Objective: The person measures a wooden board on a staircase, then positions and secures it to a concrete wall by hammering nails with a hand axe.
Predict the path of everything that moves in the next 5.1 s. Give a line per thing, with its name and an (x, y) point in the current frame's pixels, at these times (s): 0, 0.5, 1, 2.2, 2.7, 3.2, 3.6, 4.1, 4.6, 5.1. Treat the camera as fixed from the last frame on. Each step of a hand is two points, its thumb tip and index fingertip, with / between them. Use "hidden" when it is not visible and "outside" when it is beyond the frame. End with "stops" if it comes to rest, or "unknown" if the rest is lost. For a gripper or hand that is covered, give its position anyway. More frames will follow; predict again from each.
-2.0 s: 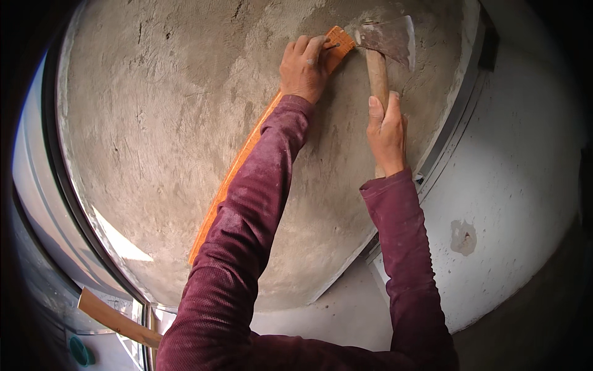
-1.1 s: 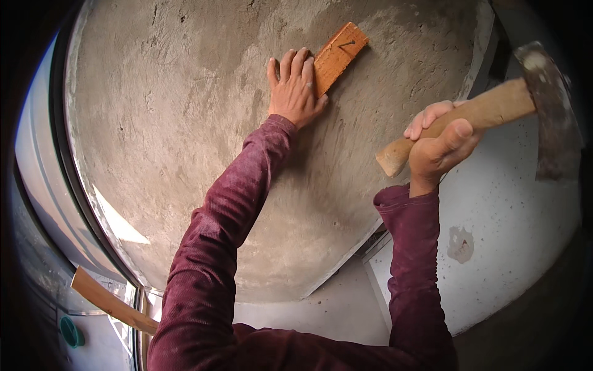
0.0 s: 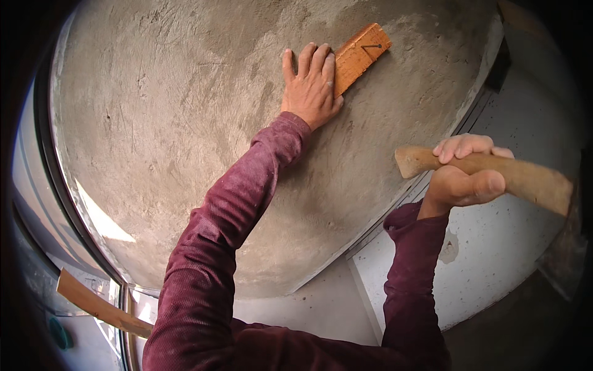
hand axe with wooden handle: (521, 178) (528, 196) (530, 223) (384, 91) (400, 103) (423, 125) (354, 293) outside outside outside
orange wooden board: (347, 70) (347, 71) (349, 71) (353, 72) (353, 76) (349, 78) (332, 172) (303, 297) outside outside
steel nail: (372, 46) (374, 48) (372, 47) hidden (372, 51) (367, 52) (357, 120) (333, 232) (335, 365) outside
left hand: (341, 96)/(333, 53) (341, 97)/(333, 54) (342, 97)/(333, 55) (346, 102)/(337, 61) (350, 103)/(339, 62) (347, 104)/(337, 63) (320, 165)/(369, 153) (321, 283)/(328, 251) outside outside
right hand: (498, 178)/(477, 143) (505, 186)/(486, 148) (508, 214)/(492, 165) (383, 118)/(395, 124) (393, 128)/(400, 138) (406, 147)/(405, 155) (344, 311)/(348, 313) outside outside outside

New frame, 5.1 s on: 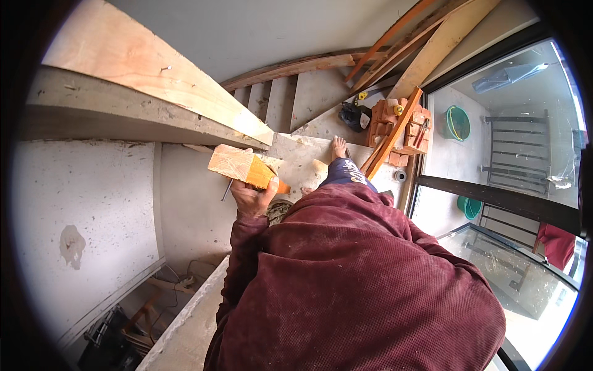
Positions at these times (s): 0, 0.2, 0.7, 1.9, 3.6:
hand axe with wooden handle: (369, 156) (369, 155) (371, 153) (414, 64) (400, 110)
orange wooden board: (254, 171) (260, 146) (273, 78) outside (414, 109)
steel nail: (226, 190) (231, 165) (240, 86) outside hidden
left hand: (275, 181)/(253, 152) (281, 159)/(259, 129) (294, 86)/(269, 64) outside (456, 61)/(459, 74)
right hand: (372, 204)/(375, 203) (368, 198)/(370, 198) (369, 171)/(371, 168) (391, 68)/(394, 72) (403, 99)/(408, 111)

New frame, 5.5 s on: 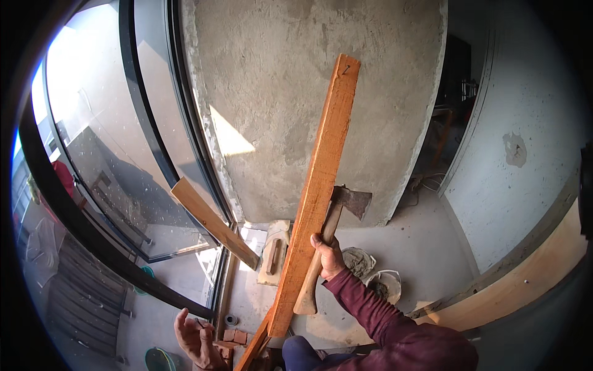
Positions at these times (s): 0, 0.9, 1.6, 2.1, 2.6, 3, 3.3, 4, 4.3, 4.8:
hand axe with wooden handle: (330, 225) (337, 107) (346, 129) (341, 92) (340, 92) (345, 90) (372, 62) (373, 0) outside outside
orange wooden board: (317, 190) (311, 73) (336, 51) (339, 45) (344, 45) (345, 45) (343, 51) (345, 52) stops
steel nail: hidden (238, 48) outside outside outside outside outside outside stops
left hand: (205, 324)/(199, 322) (251, 52)/(252, 48) outside (339, 1)/outside outside outside outside outside outside outside
right hand: (312, 235)/(311, 228) (360, 98)/(348, 92) (347, 135)/(346, 145) (342, 92)/(339, 104) (342, 92)/(337, 105) (346, 93)/(343, 104) (371, 68)/(370, 74) (367, 7)/(375, 6) (360, 3)/(369, 2) (365, 1)/(373, 1)

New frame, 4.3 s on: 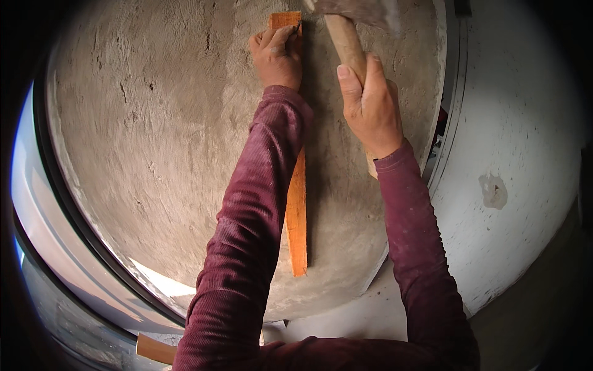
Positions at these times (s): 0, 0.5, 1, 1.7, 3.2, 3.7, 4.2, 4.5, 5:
hand axe with wooden handle: (347, 46) (361, 39) (406, 16) (349, 49) outside (464, 24) (470, 42) (360, 53) (378, 32)
orange wooden board: (299, 167) (304, 170) (302, 176) (292, 23) (296, 157) (298, 163) stops
left hand: (293, 39)/(294, 31) (300, 36)/(299, 29) (301, 38)/(298, 32) (303, 40)/(303, 34) (308, 89)/(269, 52) stops
right hand: (338, 70)/(356, 62) (350, 63)/(367, 59) (384, 44)/(388, 43) (357, 66)/(372, 66) (409, 19)/(404, 46) (448, 34)/(417, 40) (501, 38)/(439, 35) (357, 72)/(378, 86) (369, 59)/(380, 67)

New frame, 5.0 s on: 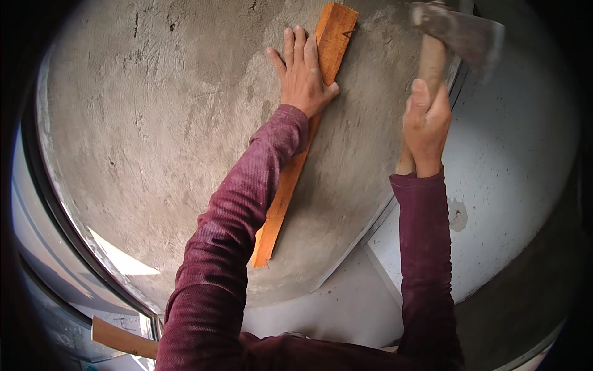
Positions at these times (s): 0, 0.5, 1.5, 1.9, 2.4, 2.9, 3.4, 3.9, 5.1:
hand axe with wooden handle: (432, 63) (462, 76) (370, 265) (319, 355) outside outside outside outside hidden
orange wooden board: (302, 153) (304, 151) (308, 146) (300, 187) (360, 319) outside outside outside hidden
steel nail: (349, 32) (339, 36) (310, 46) (309, 77) (365, 273) outside outside outside hidden
right hand: (419, 82)/(418, 90) (438, 88)/(426, 93) (361, 278)/(364, 277) (314, 362)/(318, 365) outside outside outside outside unknown

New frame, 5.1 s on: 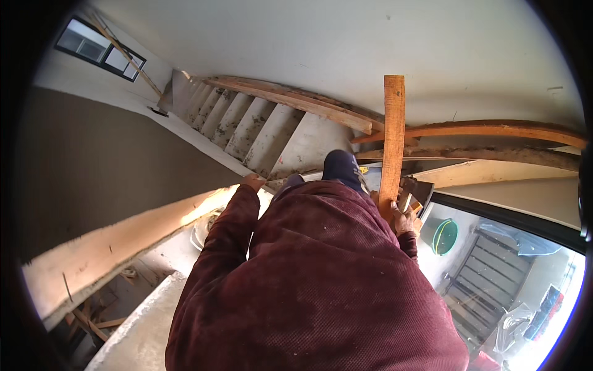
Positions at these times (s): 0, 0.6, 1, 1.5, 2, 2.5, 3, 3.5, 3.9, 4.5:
hand axe with wooden handle: (406, 201) (403, 170) (404, 166) (376, 173) (337, 155) (316, 160) (318, 159) (313, 169) (310, 174) (336, 170)
orange wooden board: (393, 153) (401, 115) (430, 138) (405, 187) (363, 176) (333, 172) (330, 164) (330, 174) (329, 176) (356, 165)
steel nail: hidden (416, 85) (487, 139) hidden hidden hidden hidden hidden hidden hidden
thick pale wooden beam: (301, 104) (301, 104) (301, 104) (301, 104) (301, 104) (340, 117) (327, 98) (320, 83) (302, 64) (207, 24)
left hand: (268, 180)/(263, 173) (274, 140)/(270, 135) (305, 110)/(304, 105) (330, 109)/(336, 103) (332, 124)/(342, 118) (335, 126)/(340, 120) (332, 105)/(335, 102) (313, 82)/(321, 80) (293, 63)/(301, 61) (222, 31)/(231, 26)
right hand: (394, 204)/(397, 198) (389, 170)/(393, 161) (397, 160)/(407, 158) (394, 184)/(399, 182) (352, 167)/(358, 172) (337, 175)/(342, 178) (340, 173)/(345, 172) (337, 182)/(342, 185) (334, 185)/(339, 189) (364, 170)/(371, 175)

